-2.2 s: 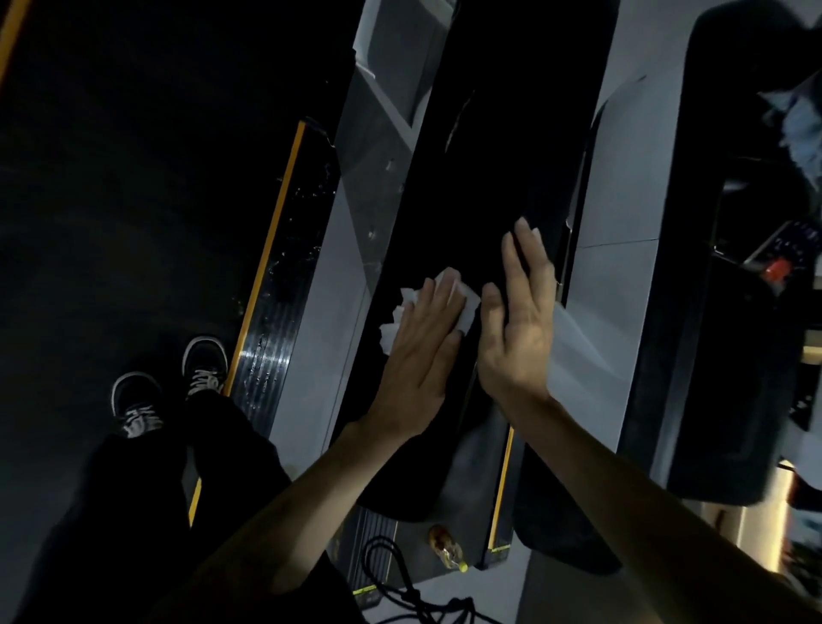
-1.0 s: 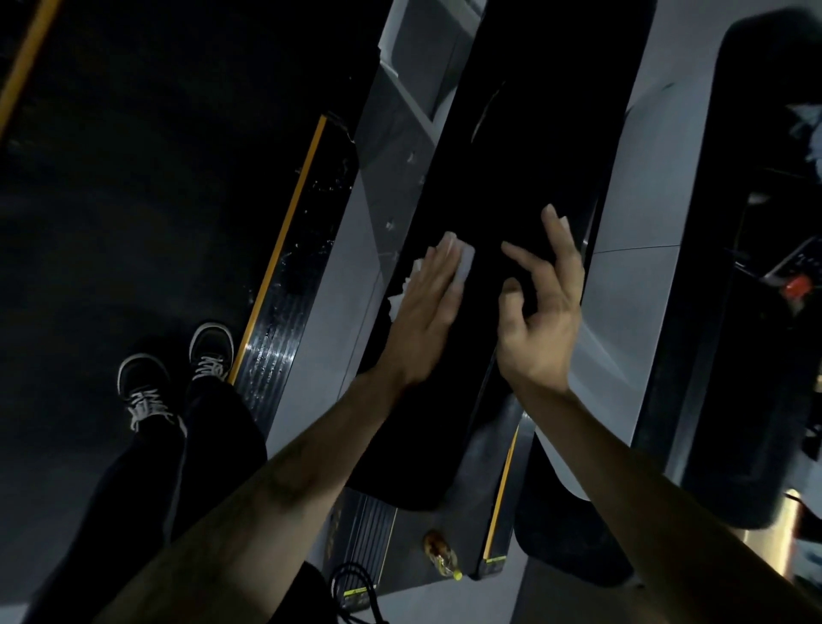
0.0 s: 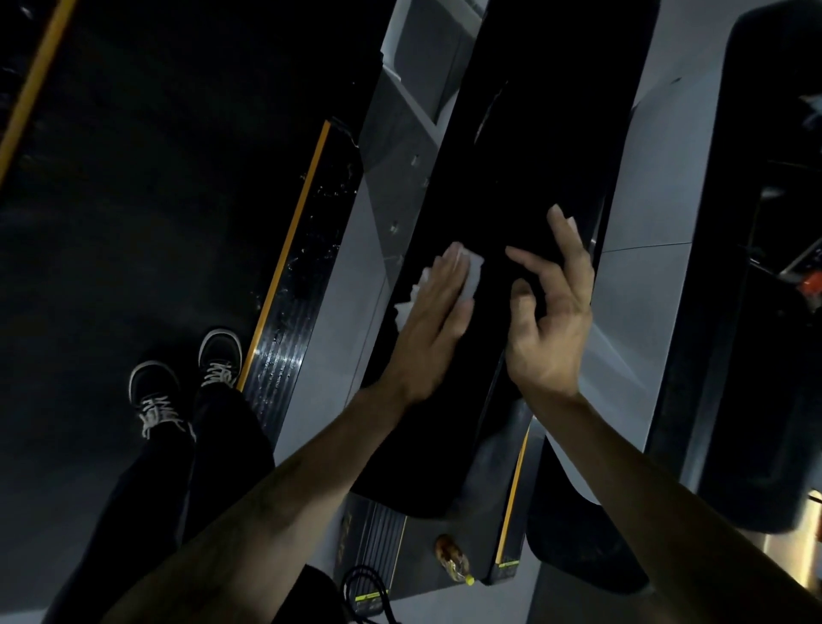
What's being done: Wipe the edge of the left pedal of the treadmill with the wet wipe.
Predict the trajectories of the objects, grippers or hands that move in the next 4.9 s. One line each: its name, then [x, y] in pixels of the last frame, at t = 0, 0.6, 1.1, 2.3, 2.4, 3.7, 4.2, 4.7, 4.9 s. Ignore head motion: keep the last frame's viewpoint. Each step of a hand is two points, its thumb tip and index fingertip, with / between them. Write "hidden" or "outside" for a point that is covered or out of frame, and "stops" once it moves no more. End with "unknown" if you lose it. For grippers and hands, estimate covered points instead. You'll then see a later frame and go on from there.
white wet wipe: [441, 286] [423, 272] [408, 285] [429, 275] [440, 243] [448, 215] [468, 207] [493, 219] [477, 201]
left hand: [466, 301]/[459, 258] [444, 283]/[436, 251] [417, 297]/[416, 278] [461, 292]/[445, 253] [469, 260]/[455, 222] [469, 233]/[459, 196] [488, 231]/[485, 189] [515, 243]/[516, 198] [502, 215]/[494, 171]
right hand: [521, 284]/[507, 253] [520, 286]/[504, 254] [522, 286]/[505, 255] [522, 286]/[509, 252] [523, 284]/[511, 249] [531, 275]/[554, 222] [541, 274]/[558, 221] [542, 274]/[556, 225] [531, 269]/[551, 220]

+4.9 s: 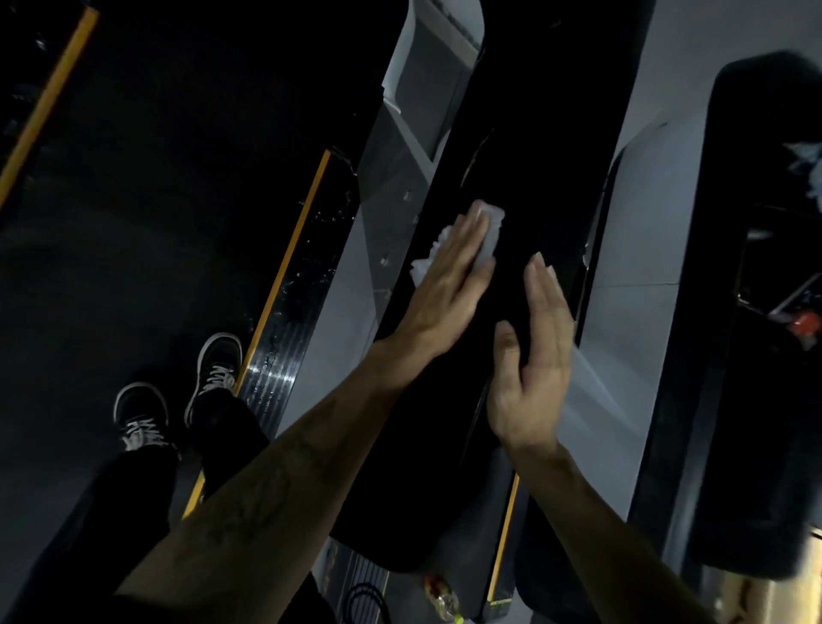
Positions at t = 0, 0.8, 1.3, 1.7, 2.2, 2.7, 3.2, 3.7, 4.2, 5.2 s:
white wet wipe: [460, 244] [433, 271] [428, 237] [452, 231] [435, 259] [417, 263] [410, 255] [411, 243] [426, 203] [444, 199]
left hand: [484, 260]/[477, 216] [468, 281]/[449, 241] [454, 250]/[440, 219] [483, 243]/[469, 210] [464, 272]/[453, 236] [444, 269]/[428, 245] [426, 261]/[411, 244] [428, 251]/[415, 237] [445, 213]/[432, 197] [468, 205]/[455, 184]
right hand: [509, 318]/[529, 270] [517, 253]/[521, 209] [522, 256]/[513, 219] [517, 258]/[511, 222] [515, 253]/[507, 222] stops

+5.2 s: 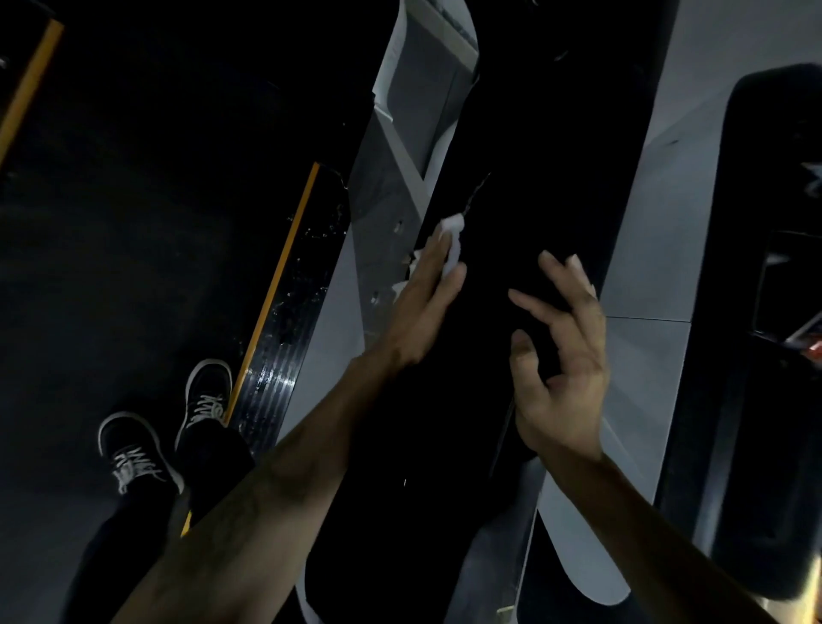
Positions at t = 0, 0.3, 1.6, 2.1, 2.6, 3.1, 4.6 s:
white wet wipe: [437, 252] [426, 241] [453, 272] [444, 268] [441, 246] [466, 227] [518, 239]
left hand: [463, 263]/[448, 231] [448, 258]/[436, 230] [483, 296]/[475, 250] [470, 288]/[461, 250] [470, 263]/[454, 228] [493, 248]/[480, 206] [560, 272]/[544, 217]
right hand: [521, 329]/[511, 293] [520, 329]/[509, 291] [517, 333]/[509, 290] [524, 323]/[537, 274] [568, 252]/[567, 214] [569, 252]/[567, 212] [581, 258]/[584, 207]

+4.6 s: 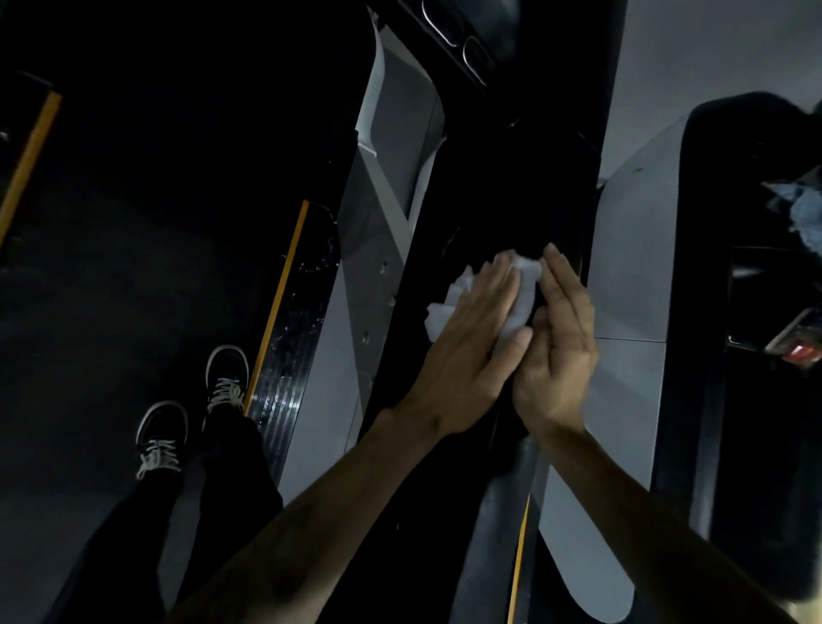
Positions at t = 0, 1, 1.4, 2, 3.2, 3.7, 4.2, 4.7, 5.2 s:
white wet wipe: [484, 296] [428, 275] [435, 243] [437, 234] [427, 232] [429, 247] [421, 235] [427, 199] [429, 176]
left hand: [521, 327]/[507, 272] [453, 286]/[435, 258] [457, 256]/[443, 226] [458, 249]/[447, 218] [451, 240]/[433, 217] [454, 259]/[441, 233] [440, 246]/[429, 229] [446, 229]/[434, 206] [445, 188]/[435, 182]
right hand: [543, 310]/[542, 263] [541, 315]/[542, 261] [540, 316]/[541, 259] [496, 296]/[510, 239] [507, 294]/[500, 251] stops

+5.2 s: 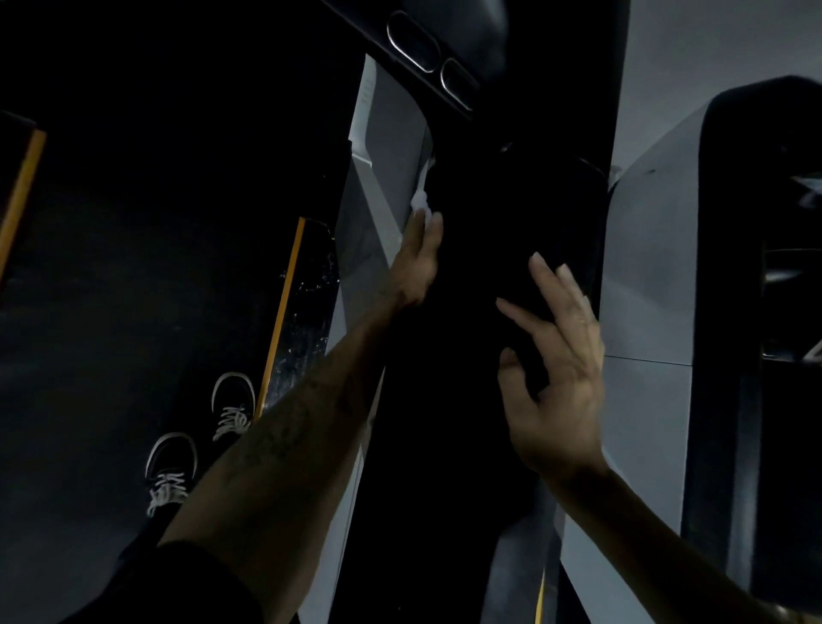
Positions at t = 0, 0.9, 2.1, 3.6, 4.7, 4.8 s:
white wet wipe: [419, 206] [447, 271] [490, 266] [485, 262] [174, 452] [85, 522]
left hand: [436, 220]/[427, 210] [474, 294]/[466, 249] [509, 297]/[512, 249] [465, 281]/[489, 241] [119, 482]/[206, 393] [9, 565]/[127, 445]
right hand: [511, 353]/[499, 302] [519, 342]/[512, 289] [535, 335]/[541, 277] [522, 340]/[558, 274] [209, 588]/[368, 413] outside/[297, 492]

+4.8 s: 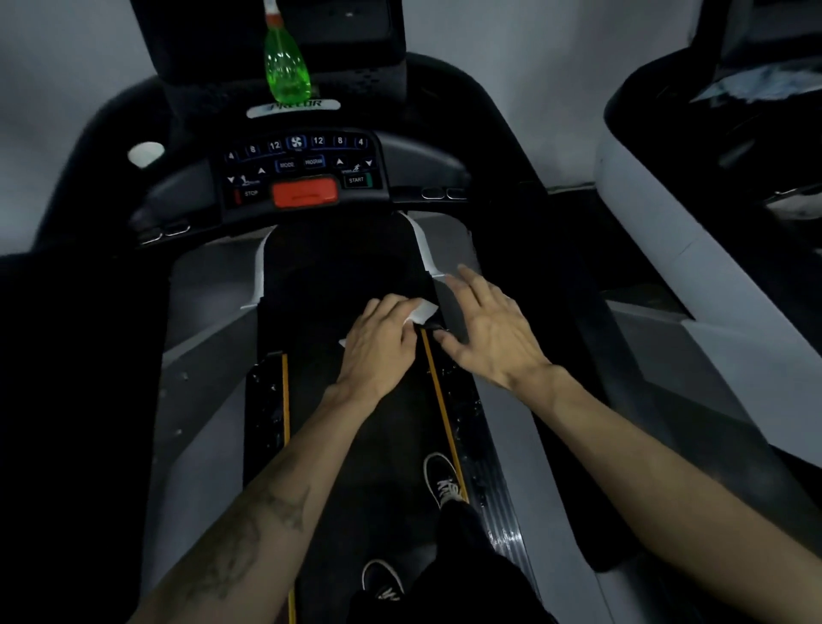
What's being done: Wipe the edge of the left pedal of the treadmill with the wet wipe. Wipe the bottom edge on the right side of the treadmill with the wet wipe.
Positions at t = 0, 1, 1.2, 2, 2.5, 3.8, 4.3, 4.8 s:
white wet wipe: [415, 314] [106, 526] outside outside outside outside outside [9, 452]
left hand: [406, 321]/[415, 295] [96, 560]/[82, 516] outside outside outside outside outside outside/[10, 439]
right hand: [437, 329]/[452, 272] [157, 528]/[123, 437] outside/[26, 550] outside outside outside outside [18, 478]/[35, 437]

